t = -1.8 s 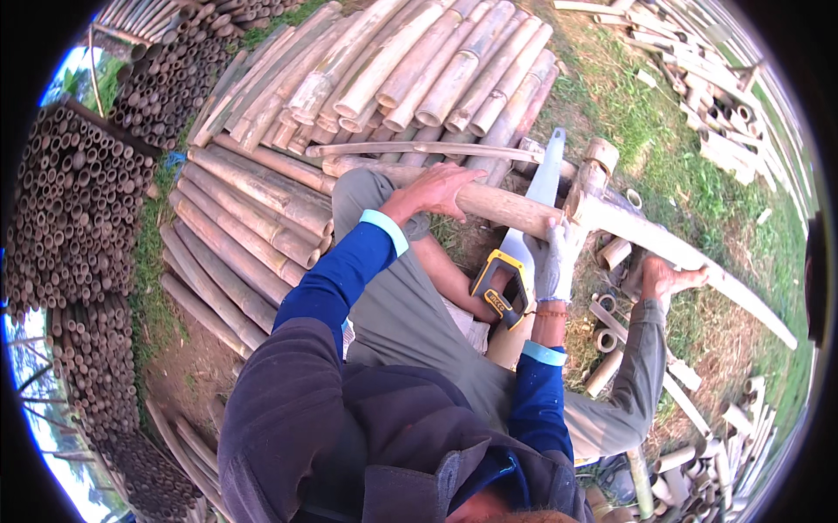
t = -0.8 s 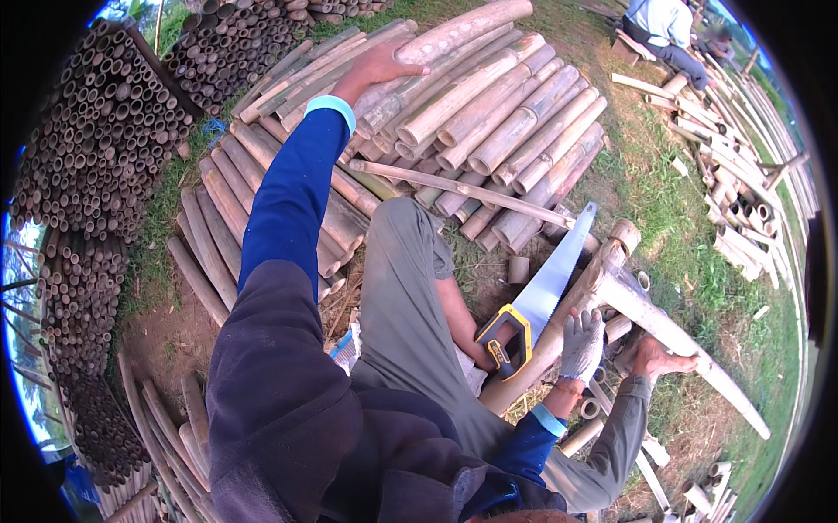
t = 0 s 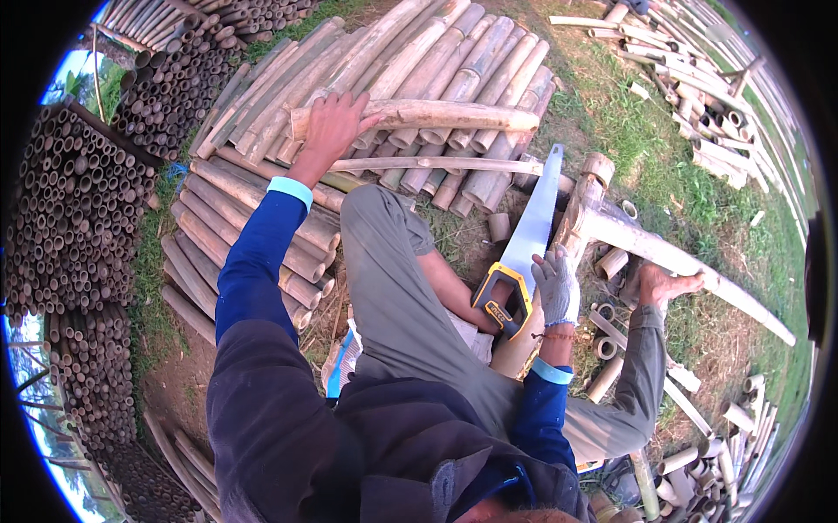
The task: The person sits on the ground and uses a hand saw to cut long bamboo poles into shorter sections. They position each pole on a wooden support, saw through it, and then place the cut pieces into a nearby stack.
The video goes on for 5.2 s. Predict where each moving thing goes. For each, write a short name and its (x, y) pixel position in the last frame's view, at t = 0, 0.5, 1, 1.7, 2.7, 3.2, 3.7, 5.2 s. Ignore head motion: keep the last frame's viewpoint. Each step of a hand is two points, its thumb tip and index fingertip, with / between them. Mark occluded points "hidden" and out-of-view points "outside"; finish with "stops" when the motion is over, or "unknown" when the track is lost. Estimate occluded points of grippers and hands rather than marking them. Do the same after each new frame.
short cut bamboo section: (416, 115) (467, 142) (358, 54) (305, 80) (272, 77) (311, 80) stops
thin bamboo strip: (439, 163) (439, 163) (439, 163) (439, 163) (439, 163) (457, 163) (479, 174) (647, 251)
left hand: (378, 118)/(363, 93) (379, 170)/(369, 138) (317, 149)/(272, 131) (284, 139)/(262, 137) (244, 129)/(225, 120) (434, 174)/(437, 145) (428, 178)/(432, 165) (575, 232)/(585, 216)
right hand: (562, 253)/(557, 245) (564, 257)/(560, 252) (553, 258)/(550, 252) (551, 269)/(549, 264) (519, 275)/(522, 269) (538, 281)/(544, 274) (527, 274)/(537, 267) (635, 235)/(629, 246)

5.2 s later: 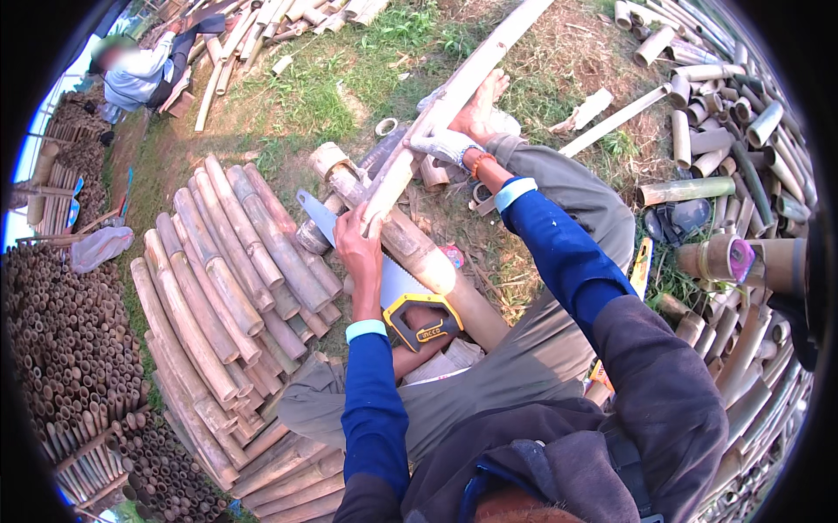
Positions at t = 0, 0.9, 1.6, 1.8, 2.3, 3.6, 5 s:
long bamboo pole: (465, 81) (447, 103) (451, 104) (459, 89) (456, 92) (442, 111) (483, 53)
thin bamboo strip: (422, 137) (398, 157) (397, 162) (397, 162) (403, 148) (404, 145) (410, 135)
left hand: (377, 222)/(363, 205) (344, 208)/(346, 211) (339, 216)/(348, 219) (343, 212)/(348, 219) (354, 208)/(343, 206) (370, 187)/(361, 186) (383, 201)/(361, 190)
right hand: (403, 145)/(420, 146) (404, 157)/(389, 145) (400, 168)/(390, 154) (403, 162)/(392, 147) (404, 161)/(390, 144) (465, 248)/(461, 227) (598, 134)/(611, 146)

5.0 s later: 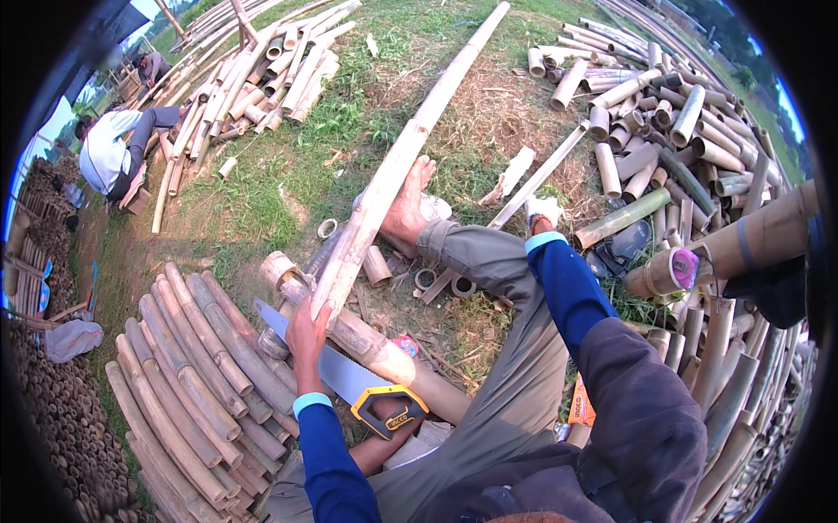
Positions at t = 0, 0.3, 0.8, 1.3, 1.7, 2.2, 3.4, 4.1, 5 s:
long bamboo pole: (409, 144) (405, 150) (395, 166) (394, 176) (387, 188) (394, 172) (400, 178) (319, 332) (334, 299)
thin bamboo strip: (351, 235) (350, 246) (422, 225) (431, 223) (431, 223) (431, 223) (462, 195) (483, 196) (566, 201)
long split bamboo slat: (524, 194) (524, 194) (534, 129) (485, 98) (332, 272) (350, 254) (371, 233) (284, 405) (278, 412)
left hand: (334, 302)/(313, 292) (336, 329)/(316, 314) (395, 300)/(386, 278) (346, 297)/(305, 278) (310, 355)/(264, 360) (323, 326)/(308, 319) (342, 346)/(312, 317) (292, 453)/(262, 433) (338, 340)/(313, 316)
right hand: (529, 193)/(543, 201) (500, 204)/(500, 208) (516, 169)/(515, 164) (496, 176)/(500, 153) (421, 194)/(404, 190) (389, 196)/(371, 179) (465, 245)/(456, 238) (498, 223)/(488, 216) (478, 312)/(456, 299)

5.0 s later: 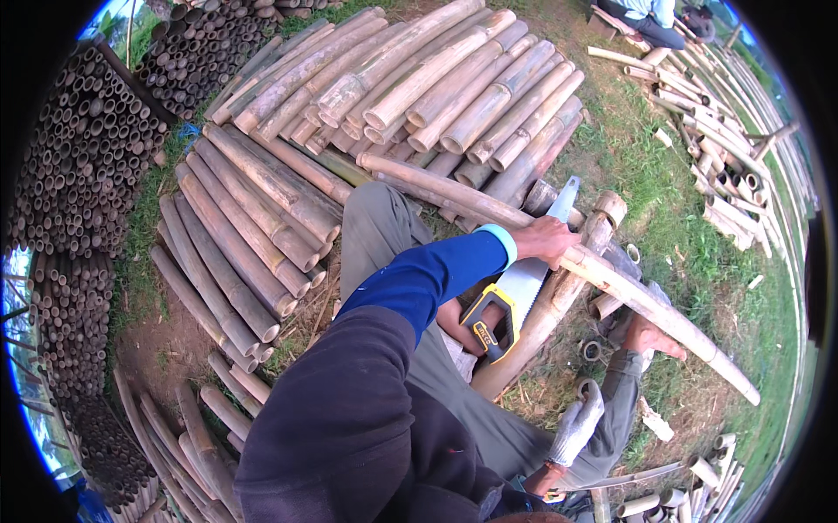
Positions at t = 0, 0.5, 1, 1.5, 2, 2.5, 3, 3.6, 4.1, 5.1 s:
long bamboo pole: (576, 259) (549, 244) (538, 238) (568, 254) (584, 264) (578, 258) (580, 258) (562, 247) (569, 255) (584, 255)
long split bamboo slat: (471, 196) (435, 181) (406, 173) (438, 183) (442, 185) (420, 176) (433, 180) stops
hand saw with yellow-black handle: (522, 278) (522, 278) (521, 279) (531, 294) (581, 427) (625, 393) (584, 309) (579, 303) (564, 346) (567, 314)
left hand: (551, 269)/(572, 243) (495, 238)/(518, 208) (487, 237)/(502, 199) (522, 254)/(542, 216) (540, 260)/(561, 225) (509, 244)/(526, 209) (531, 260)/(535, 216) (542, 265)/(542, 226) (534, 263)/(535, 217) (534, 255)/(528, 222)
right hand: (580, 409)/(594, 388) (481, 365)/(488, 338) (464, 328)/(477, 302) (471, 352)/(490, 323) outside/(595, 498) (589, 490)/(624, 470) (550, 372)/(590, 350) (545, 372)/(568, 356) (519, 413)/(551, 388) (527, 370)/(559, 352)

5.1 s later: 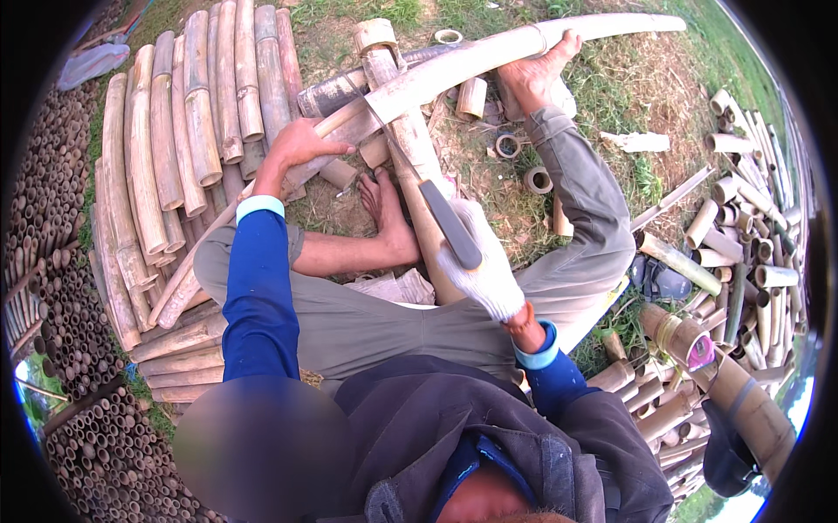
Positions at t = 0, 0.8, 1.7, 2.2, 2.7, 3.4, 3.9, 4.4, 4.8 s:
long bamboo pole: (399, 95) (409, 93) (389, 108) (394, 102) (406, 97) (413, 90) (436, 79) (421, 86) (411, 94)
long split bamboo slat: (229, 212) (239, 190) (229, 204) (239, 196) (246, 184) (245, 184) (255, 172) (242, 182) (249, 183)
hand saw with yellow-black handle: (416, 177) (381, 102) (456, 227) (438, 200) (390, 127) (438, 209) (389, 136) (368, 109) (442, 209)
left hand: (358, 152)/(333, 131) (367, 147)/(343, 103) (359, 151)/(343, 112) (355, 152)/(340, 115) (355, 151)/(339, 109) (350, 155)/(337, 118) (359, 153)/(342, 119) stops
right hand: (445, 253)/(455, 207) (412, 172)/(421, 137) (490, 314)/(493, 274) (462, 274)/(466, 229) (408, 198)/(420, 152) (460, 297)/(469, 247) (412, 197)/(423, 152) (395, 177)/(404, 136) (456, 274)/(466, 223)

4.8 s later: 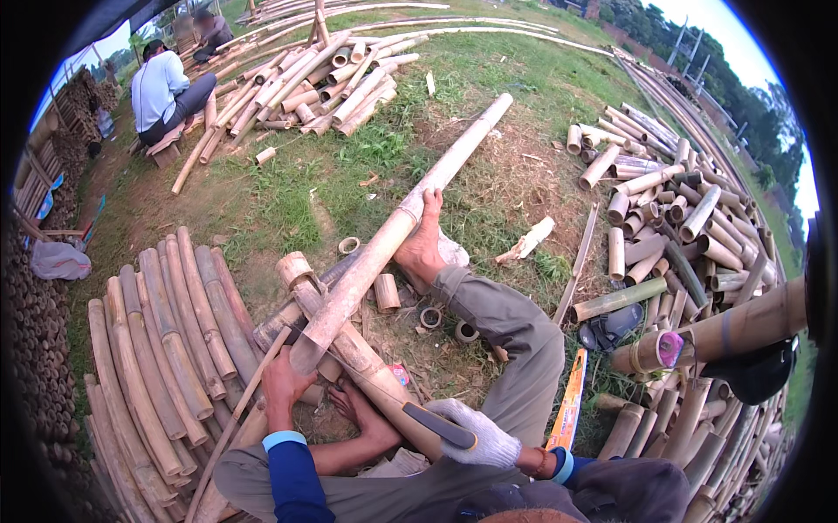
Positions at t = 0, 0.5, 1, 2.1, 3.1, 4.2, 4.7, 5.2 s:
long bamboo pole: (334, 311) (334, 309) (325, 321) (319, 328) (325, 329) (326, 326) (321, 333) (329, 326)
long split bamboo slat: (236, 416) (233, 417) (228, 426) (223, 435) (234, 421) (241, 401) stops
hand saw with yellow-black handle: (390, 395) (406, 406) (388, 392) (336, 354) (315, 332) (315, 332) (361, 367) (412, 392)
right hand: (425, 435)/(413, 397) (451, 455)/(437, 416) (438, 437)/(423, 401) (389, 395)/(374, 365) (356, 361)/(343, 341) (352, 363)/(343, 336) (412, 400)/(394, 375) (473, 443)/(455, 410)

